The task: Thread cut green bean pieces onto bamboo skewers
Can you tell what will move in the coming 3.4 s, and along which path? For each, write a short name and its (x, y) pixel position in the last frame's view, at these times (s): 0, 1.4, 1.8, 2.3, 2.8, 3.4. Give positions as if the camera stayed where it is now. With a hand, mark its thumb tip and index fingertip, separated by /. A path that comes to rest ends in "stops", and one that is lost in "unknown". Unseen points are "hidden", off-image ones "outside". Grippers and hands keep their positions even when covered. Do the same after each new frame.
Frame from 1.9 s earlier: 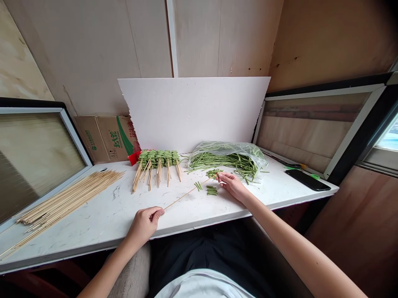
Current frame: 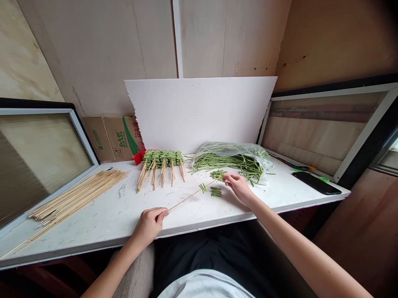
bamboo skewer with green bean pieces: (197, 191) (198, 190) (198, 190) (202, 185) (211, 177) (211, 181)
cut green bean piece: (224, 180) (207, 184) (205, 184) hidden hidden hidden
left hand: (166, 210)/(169, 215) (165, 209)/(168, 214) (164, 209)/(167, 212) (166, 211)/(169, 203) (189, 267)/(190, 272) (206, 251)/(205, 255)
right hand: (224, 174)/(223, 179) (212, 180)/(209, 187) (205, 188)/(207, 191) (208, 183)/(210, 186) (215, 177)/(218, 179) (214, 181)/(219, 182)

